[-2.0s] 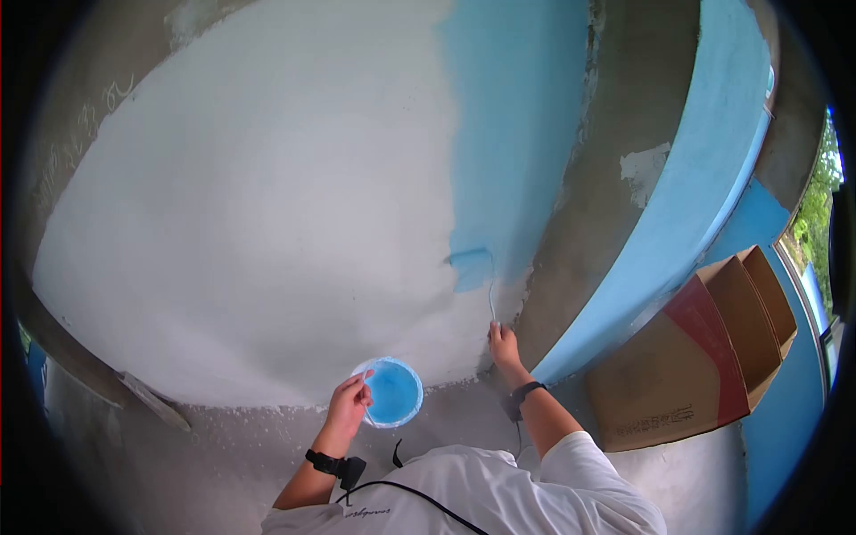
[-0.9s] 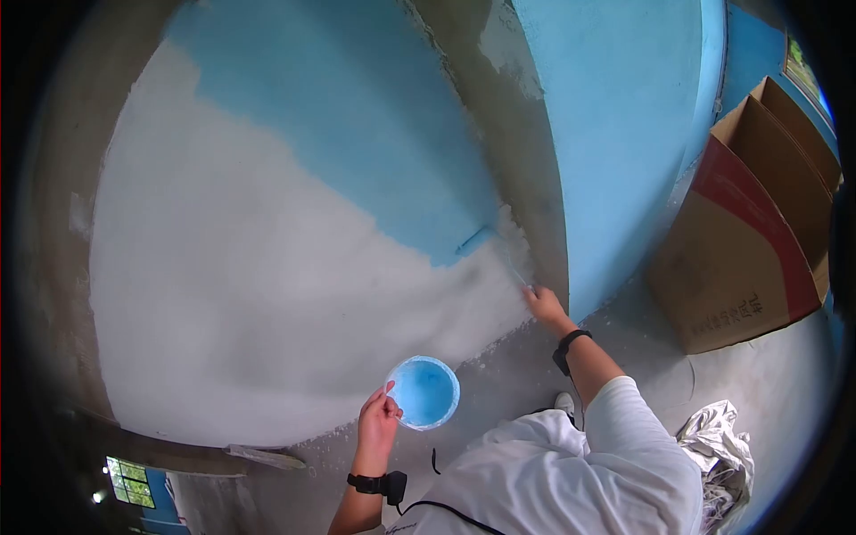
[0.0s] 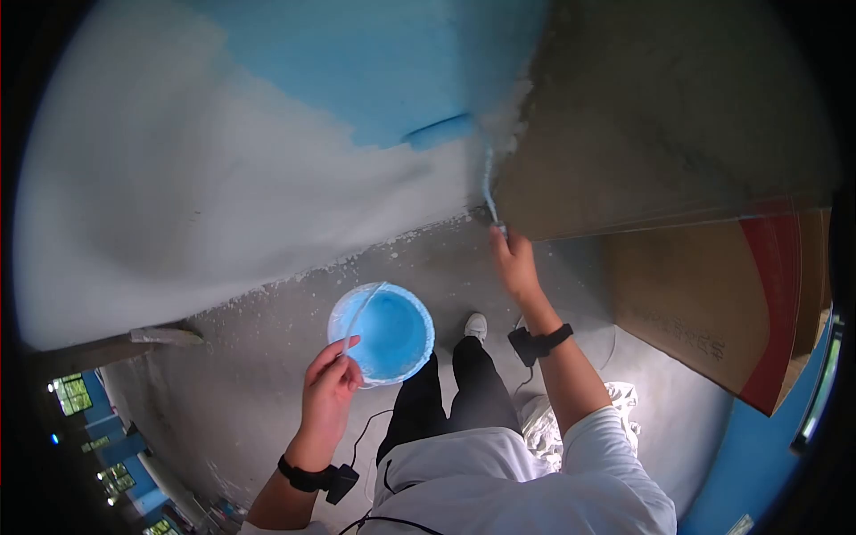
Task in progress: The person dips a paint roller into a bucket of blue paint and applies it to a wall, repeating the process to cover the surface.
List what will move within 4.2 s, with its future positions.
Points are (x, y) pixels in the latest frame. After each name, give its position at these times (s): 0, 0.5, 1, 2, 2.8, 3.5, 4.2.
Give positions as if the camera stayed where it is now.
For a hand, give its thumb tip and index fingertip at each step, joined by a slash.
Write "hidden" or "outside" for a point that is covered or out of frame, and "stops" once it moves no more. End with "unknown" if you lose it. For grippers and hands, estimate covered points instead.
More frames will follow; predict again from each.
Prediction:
small bucket of blue paint: (383, 333) (397, 323) (410, 335) (425, 343) stops
small paint roller: (487, 169) (521, 149) (529, 131) (530, 162) (520, 183) (561, 175) (567, 171)
left hand: (342, 361)/(355, 343) (374, 343)/(389, 327) (376, 350)/(391, 332) (376, 354)/(387, 334) (373, 356)/(383, 336) (376, 362)/(385, 339) (379, 356)/(388, 334)
right hand: (491, 231)/(497, 240) (521, 209)/(518, 227) (531, 200)/(529, 218) (530, 209)/(529, 224) (524, 217)/(514, 247) (553, 205)/(539, 231) (559, 198)/(542, 224)

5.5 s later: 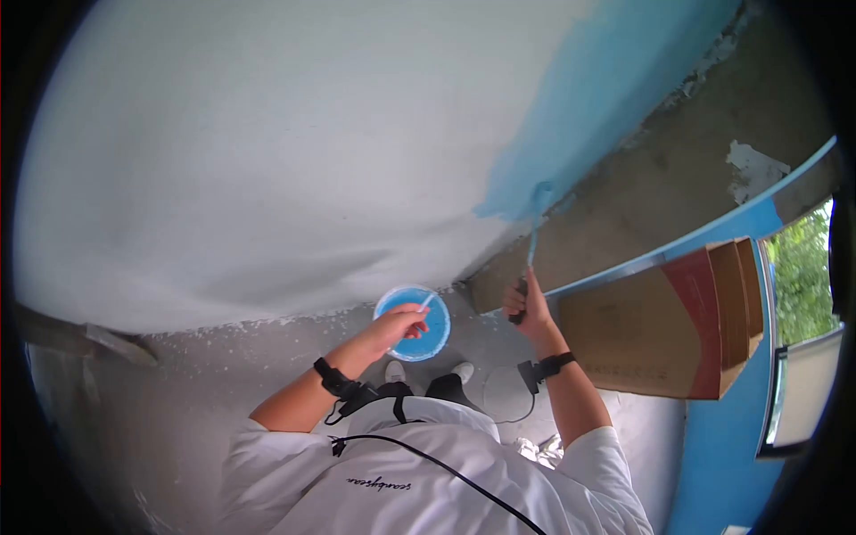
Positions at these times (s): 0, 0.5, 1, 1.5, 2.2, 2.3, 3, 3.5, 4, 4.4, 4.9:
small bucket of blue paint: (415, 325) (435, 320) (431, 325) (439, 329) (436, 331) (436, 331) (437, 315) (432, 315) (436, 316) (436, 315) (430, 318)
small paint roller: (534, 241) (509, 251) (506, 255) (513, 243) (517, 249) (522, 250) (519, 252) (508, 253) (524, 247) (530, 247) (517, 250)
left hand: (422, 312)/(431, 317) (429, 316)/(434, 317) (419, 328)/(424, 330) (420, 330)/(426, 332) (417, 329)/(421, 331) (415, 327)/(420, 329) (414, 311)/(418, 310) (408, 309)/(412, 309) stops
right hand: (533, 266)/(522, 286) (513, 278)/(506, 298) (496, 282)/(491, 298) (503, 267)/(494, 283) (508, 272)/(498, 289) (513, 275)/(503, 291) (510, 273)/(500, 290) (501, 277)/(492, 293) (516, 268)/(507, 286) (519, 270)/(508, 284) (504, 272)/(494, 285)

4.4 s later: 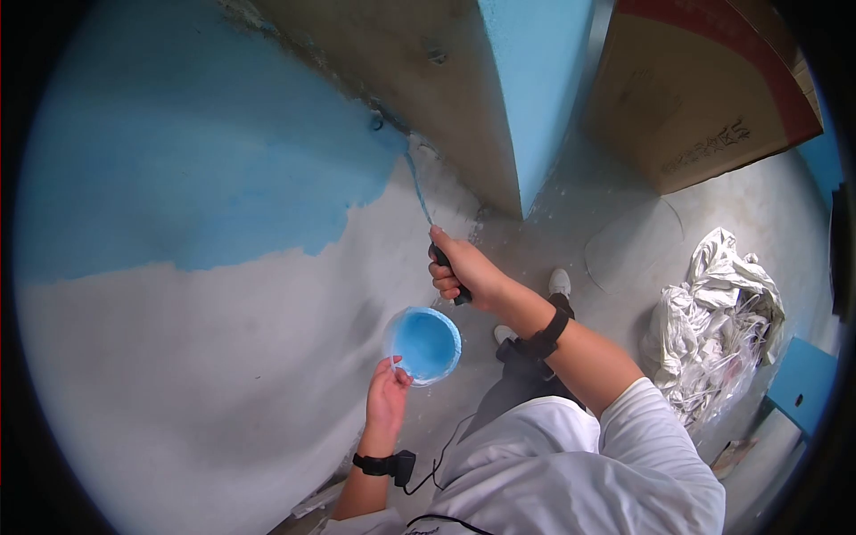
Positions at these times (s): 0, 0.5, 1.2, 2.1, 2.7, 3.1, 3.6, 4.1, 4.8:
small bucket of blue paint: (423, 345) (425, 346) (423, 346) (394, 359) (392, 362) (394, 359) (355, 407) (348, 448) (396, 469)
small paint roller: (419, 190) (433, 186) (434, 213) (426, 193) (398, 180) (438, 208) (457, 286) (420, 365) (434, 408)
left hand: (388, 369)/(397, 359) (389, 367)/(398, 357) (389, 370)/(397, 360) (379, 377)/(389, 366) (385, 377)/(394, 367) (385, 374)/(395, 365) (345, 404)/(359, 393) (324, 439)/(343, 422) (377, 465)/(383, 442)
right hand: (436, 230)/(441, 261) (445, 226)/(450, 249) (450, 245)/(461, 266) (444, 234)/(453, 253) (429, 230)/(442, 225) (466, 241)/(478, 237) (506, 328)/(524, 330) (491, 384)/(509, 361) (465, 408)/(477, 396)

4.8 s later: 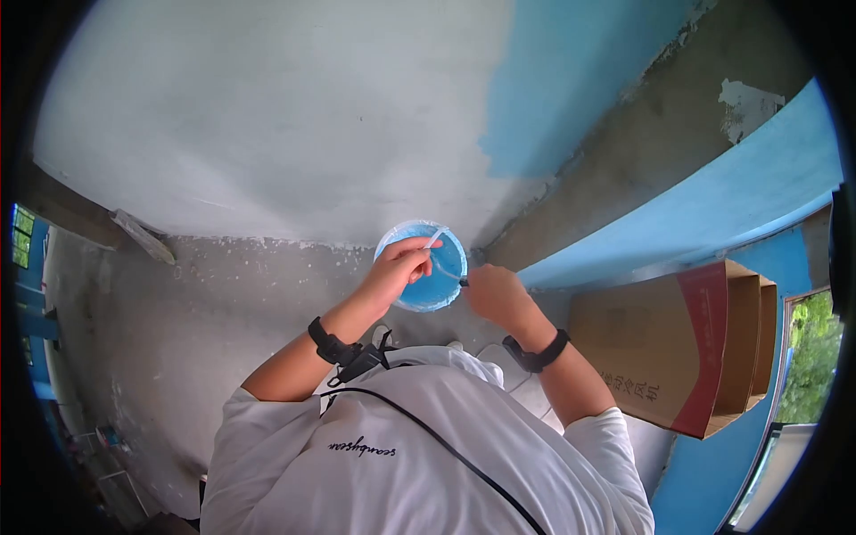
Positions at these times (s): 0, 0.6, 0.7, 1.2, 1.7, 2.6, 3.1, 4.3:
small bucket of blue paint: (423, 267) (389, 242) (384, 238) (382, 246) (384, 249) (382, 233) (392, 234) (344, 278)
small paint roller: (449, 273) (449, 271) (447, 270) (441, 263) (433, 256) (438, 252) (447, 253) (479, 196)
left hand: (427, 252)/(442, 247) (400, 219)/(423, 217) (394, 213)/(418, 215) (361, 182)/(394, 196) (348, 181)/(382, 191) (327, 177)/(370, 181) (340, 184)/(383, 186) (312, 270)/(331, 264)
right hand: (468, 291)/(478, 294) (481, 308)/(485, 288) (480, 306)/(482, 285) (475, 303)/(477, 280) (470, 293)/(473, 277) (474, 299)/(478, 287) (480, 310)/(485, 297) (484, 211)/(483, 220)

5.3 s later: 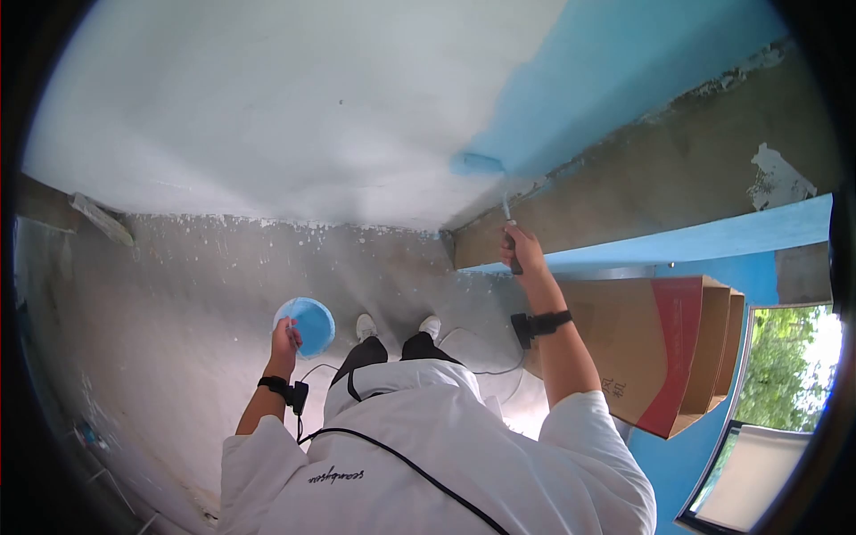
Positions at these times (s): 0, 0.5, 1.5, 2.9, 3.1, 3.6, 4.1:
small bucket of blue paint: (306, 326) (356, 305) (361, 315) (363, 306) (361, 306) (371, 307) (382, 310)
small paint roller: (506, 199) (498, 205) (531, 208) (548, 210) (537, 211) (546, 212) (532, 225)
left hand: (285, 316)/(295, 321) (328, 304)/(336, 307) (345, 324)/(342, 313) (335, 302)/(344, 305) (335, 304)/(344, 305) (344, 301)/(354, 303) (346, 298)/(356, 300)
right hand: (507, 223)/(502, 231) (496, 222)/(492, 231) (525, 232)/(520, 239) (543, 231)/(539, 243) (536, 229)/(530, 237) (543, 239)/(530, 239) (524, 249)/(517, 262)

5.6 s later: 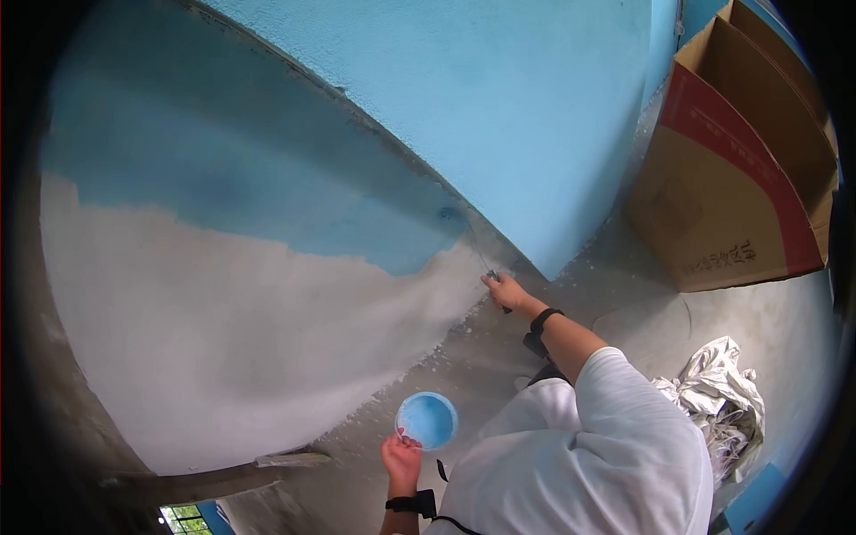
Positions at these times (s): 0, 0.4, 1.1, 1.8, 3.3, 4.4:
small bucket of blue paint: (427, 421) (427, 423) (430, 419) (427, 420) (426, 423) (408, 423)
small paint roller: (476, 249) (478, 247) (479, 254) (480, 262) (468, 243) (449, 278)
right hand: (481, 276)/(490, 288) (479, 274)/(489, 288) (481, 270)/(490, 285) (483, 275)/(489, 288) (473, 250)/(474, 262) (479, 296)/(483, 287)

